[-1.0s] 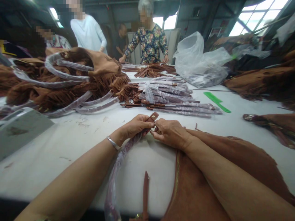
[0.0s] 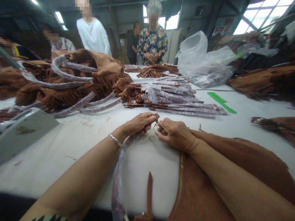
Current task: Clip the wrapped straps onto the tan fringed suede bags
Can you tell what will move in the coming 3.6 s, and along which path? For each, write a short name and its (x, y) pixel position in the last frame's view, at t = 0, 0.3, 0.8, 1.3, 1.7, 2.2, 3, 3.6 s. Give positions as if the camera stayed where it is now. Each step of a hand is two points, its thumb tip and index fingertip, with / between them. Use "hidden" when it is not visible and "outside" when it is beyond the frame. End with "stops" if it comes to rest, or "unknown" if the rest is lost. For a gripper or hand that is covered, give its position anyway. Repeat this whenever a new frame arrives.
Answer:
tan fringed suede bag: (219, 181) (218, 182) (217, 182) (213, 184) (214, 182) (215, 181) (221, 185) (218, 179)
plastic-wrapped brown strap: (119, 165) (117, 160) (116, 156) (114, 160) (114, 159) (111, 161) (112, 156) (111, 165)
left hand: (157, 117)/(157, 123) (153, 125)/(154, 128) (151, 128)/(152, 131) (147, 134)/(147, 137) (147, 133)/(147, 137) (147, 136)/(145, 139) (151, 135)/(147, 136) (154, 129)/(151, 131)
right hand: (158, 132)/(160, 128) (157, 135)/(160, 132) (155, 139)/(158, 135) (153, 145)/(155, 140) (153, 143)/(156, 139) (154, 144)/(155, 138) (155, 142)/(157, 137) (159, 131)/(161, 127)

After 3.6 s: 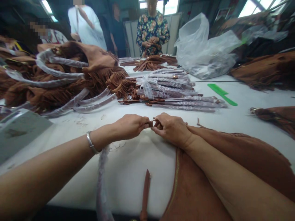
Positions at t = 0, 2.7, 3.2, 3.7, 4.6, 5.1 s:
tan fringed suede bag: (214, 175) hidden hidden (35, 74) stops
plastic-wrapped brown strap: hidden (193, 103) (191, 99) (197, 86) (161, 177) (172, 195)
right hand: (154, 128)/(156, 123) (198, 108)/(198, 104) (184, 100)/(184, 101) (193, 90)/(192, 93) (141, 160)/(146, 165) (131, 160)/(134, 155)

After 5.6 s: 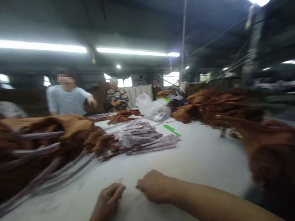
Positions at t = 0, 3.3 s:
right hand: (134, 196)/(140, 197) (154, 158)/(151, 160)

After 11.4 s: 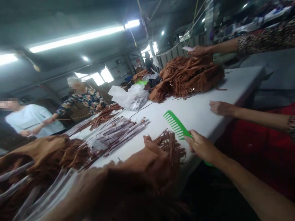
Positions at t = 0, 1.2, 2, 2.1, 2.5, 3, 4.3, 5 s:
green plastic comb: (187, 135) (179, 134) (172, 139) (161, 151) (183, 144) (146, 157) (146, 156) (169, 142)
tan fringed suede bag: hidden (121, 188) (120, 192) (120, 192) (119, 194) (118, 189) (121, 188) (128, 181)
right hand: (184, 136)/(185, 138) (175, 130)/(174, 127) (164, 136)/(162, 126) (156, 144)/(154, 132) (177, 141)/(173, 129) (146, 152)/(141, 141) (147, 151)/(140, 141) (168, 136)/(169, 139)

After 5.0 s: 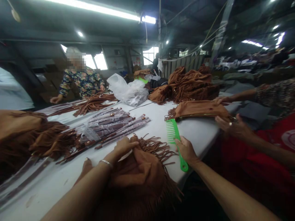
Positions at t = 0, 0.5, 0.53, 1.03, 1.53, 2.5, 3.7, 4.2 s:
green plastic comb: (177, 144) (178, 139) (174, 139) (157, 143) (130, 159) (147, 147) (146, 160) (215, 112)
tan fringed suede bag: (129, 181) (131, 178) (131, 178) (100, 205) (86, 220) (97, 207) (111, 192) hidden
right hand: (178, 138)/(177, 142) (174, 136)/(173, 125) (171, 137)/(167, 125) (162, 146)/(154, 139) (135, 173)/(125, 158) (160, 156)/(147, 147) (155, 174)/(143, 155) (207, 112)/(207, 103)

